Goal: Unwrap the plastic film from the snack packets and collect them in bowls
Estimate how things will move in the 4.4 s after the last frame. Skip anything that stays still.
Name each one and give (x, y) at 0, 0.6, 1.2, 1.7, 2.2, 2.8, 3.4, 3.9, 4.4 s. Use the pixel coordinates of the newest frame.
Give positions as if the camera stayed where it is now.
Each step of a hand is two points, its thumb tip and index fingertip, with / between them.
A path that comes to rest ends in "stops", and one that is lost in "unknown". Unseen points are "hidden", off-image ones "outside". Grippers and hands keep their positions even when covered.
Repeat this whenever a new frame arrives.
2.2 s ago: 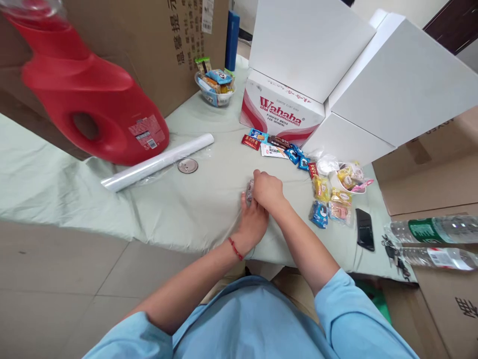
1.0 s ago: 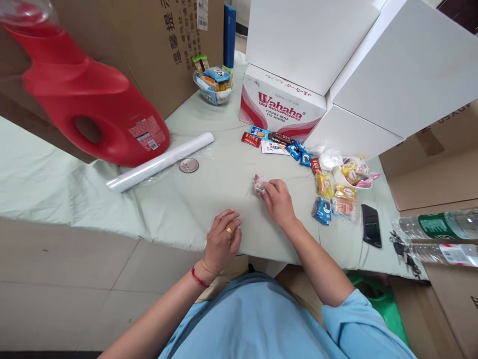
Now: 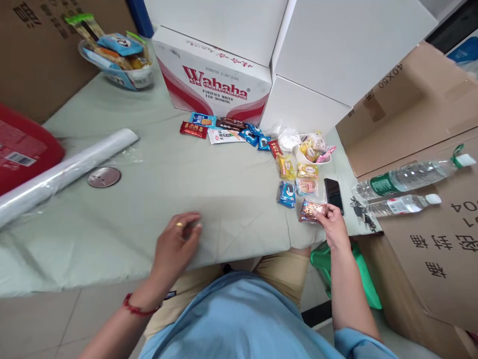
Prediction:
film-wrapped brown snack packet: (311, 211) (303, 194) stops
clear plastic film sheet: hidden hidden (294, 142) (292, 158) (258, 224) (248, 229) (237, 217) (230, 227) (232, 234)
left hand: (200, 224)/(202, 220) (161, 225)/(162, 215) (154, 230)/(161, 222) (146, 232)/(154, 225) (230, 235)/(229, 238) (245, 241)/(245, 243) (228, 233)/(224, 240) (218, 223)/(216, 226) (216, 226)/(215, 233)
right hand: (313, 209)/(321, 205) (315, 190)/(320, 189) (291, 136)/(294, 133) (290, 162)/(296, 162) (258, 215)/(259, 212) (248, 220)/(246, 218) (249, 222)/(252, 222) (246, 229)/(250, 231) (247, 220)/(249, 217)

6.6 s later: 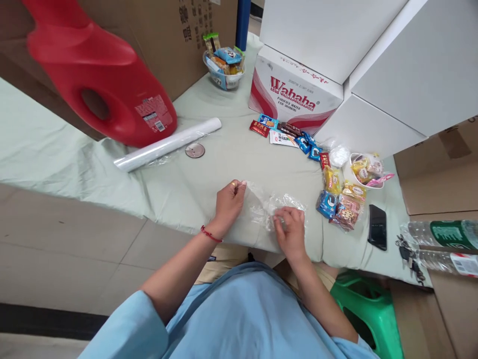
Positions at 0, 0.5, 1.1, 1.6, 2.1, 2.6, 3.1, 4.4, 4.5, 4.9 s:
clear plastic film sheet: (272, 208) (267, 206) (269, 185) (265, 183) (285, 194) (277, 190) (272, 191) stops
blue snack packet: (315, 154) (315, 154) (315, 154) (315, 154) (315, 154) (315, 154) (315, 154) (314, 151) (314, 149) (277, 177)
left hand: (244, 182)/(237, 196) (231, 183)/(231, 177) (259, 208)/(267, 207) (262, 203)/(262, 186) (265, 206)/(269, 187) (257, 196)/(258, 181) (251, 176)/(247, 173) (252, 192)/(255, 177) stops
right hand: (275, 216)/(273, 214) (288, 182)/(294, 186) (270, 162)/(271, 158) (277, 182)/(281, 172) (308, 168)/(310, 171) (266, 198)/(262, 187) (268, 202)/(266, 190) (314, 156)/(312, 151) (318, 152)/(315, 150) (285, 171)/(285, 174)

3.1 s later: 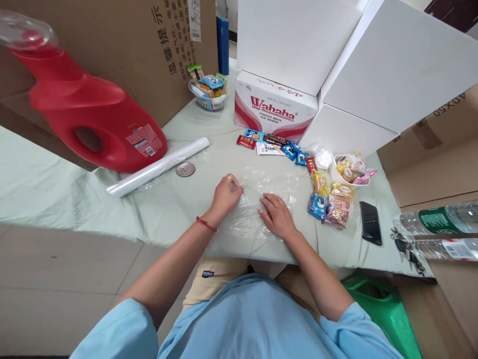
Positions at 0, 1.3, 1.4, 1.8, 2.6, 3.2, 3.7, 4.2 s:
blue snack packet: (302, 159) (300, 157) (300, 155) (266, 185) (275, 188) (257, 193) stops
left hand: (241, 188)/(237, 186) (243, 203)/(245, 188) (243, 203)/(245, 188) (245, 204)/(245, 188) (250, 211)/(241, 188) stops
right hand: (260, 210)/(257, 199) (301, 162)/(299, 157) (304, 158)/(302, 156) (273, 179)/(274, 182) (271, 195)/(270, 185) (286, 157)/(288, 150) (296, 162)/(297, 154) (295, 153)/(295, 154)

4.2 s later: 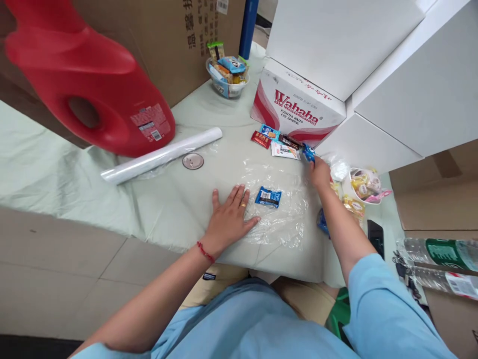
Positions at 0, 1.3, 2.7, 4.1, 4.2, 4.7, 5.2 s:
clear plastic film sheet: (275, 206) (275, 206) (272, 192) (276, 194) (276, 194) (261, 196) (268, 198)
blue snack packet: (268, 196) (268, 196) (268, 196) (271, 199) (271, 199) (258, 199) (260, 200)
blue snack packet: (308, 154) (268, 194) (269, 194) (272, 195) (271, 195) (257, 194) (261, 195)
left hand: (258, 216)/(251, 192) (258, 215)/(251, 189) (243, 181)/(240, 183) (261, 202)/(272, 190) (260, 202)/(272, 191) (249, 200)/(258, 196) (256, 191)/(253, 191)
right hand: (311, 160)/(310, 160) (272, 204)/(267, 188) (303, 189)/(299, 188) (273, 174)/(277, 171) (272, 174)/(275, 174) (266, 201)/(255, 195) (265, 206)/(255, 204)

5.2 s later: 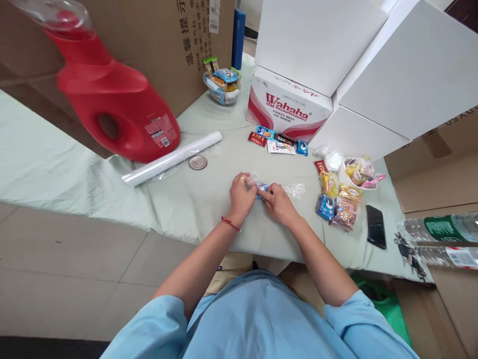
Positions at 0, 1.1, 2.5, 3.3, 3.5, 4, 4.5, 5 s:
clear plastic film sheet: (267, 189) (261, 189) (310, 189) stops
blue snack packet: (261, 192) (260, 190) (310, 191) stops
blue snack packet: (261, 187) (260, 187) (310, 188) stops
clear plastic film sheet: hidden hidden (330, 155) (321, 152) (321, 146) (294, 200) (260, 199) (260, 206)
folded plastic film wad: hidden hidden hidden hidden (328, 151) (297, 221) (317, 191) (330, 149)
left hand: (256, 184)/(253, 184) (268, 209)/(273, 193) (248, 214)/(251, 209) (248, 214)/(250, 208) (248, 213)/(251, 208) (277, 203)/(272, 204) (255, 197)/(250, 197) (253, 206)/(250, 195)
right hand: (266, 197)/(257, 196) (268, 186)/(268, 187) (313, 182)/(305, 179) (320, 149)/(320, 149) (324, 152)/(330, 158) (297, 220)/(296, 223) (319, 194)/(319, 195) (330, 147)/(332, 145)

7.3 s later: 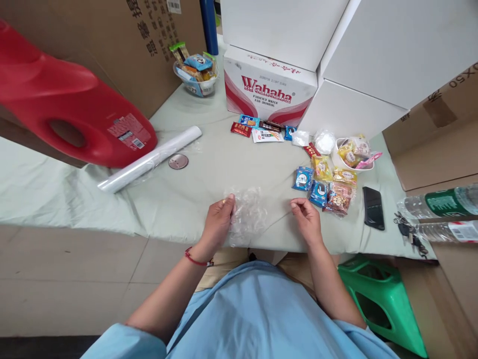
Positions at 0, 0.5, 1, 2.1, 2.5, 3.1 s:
clear plastic film sheet: (247, 213) (245, 213) (246, 195) (263, 216) (269, 219) (264, 205)
right hand: (291, 205)/(289, 205) (278, 200)/(275, 201) (283, 207)/(285, 212) (284, 219)/(285, 204) (272, 203)/(273, 203) (272, 197)/(272, 192)

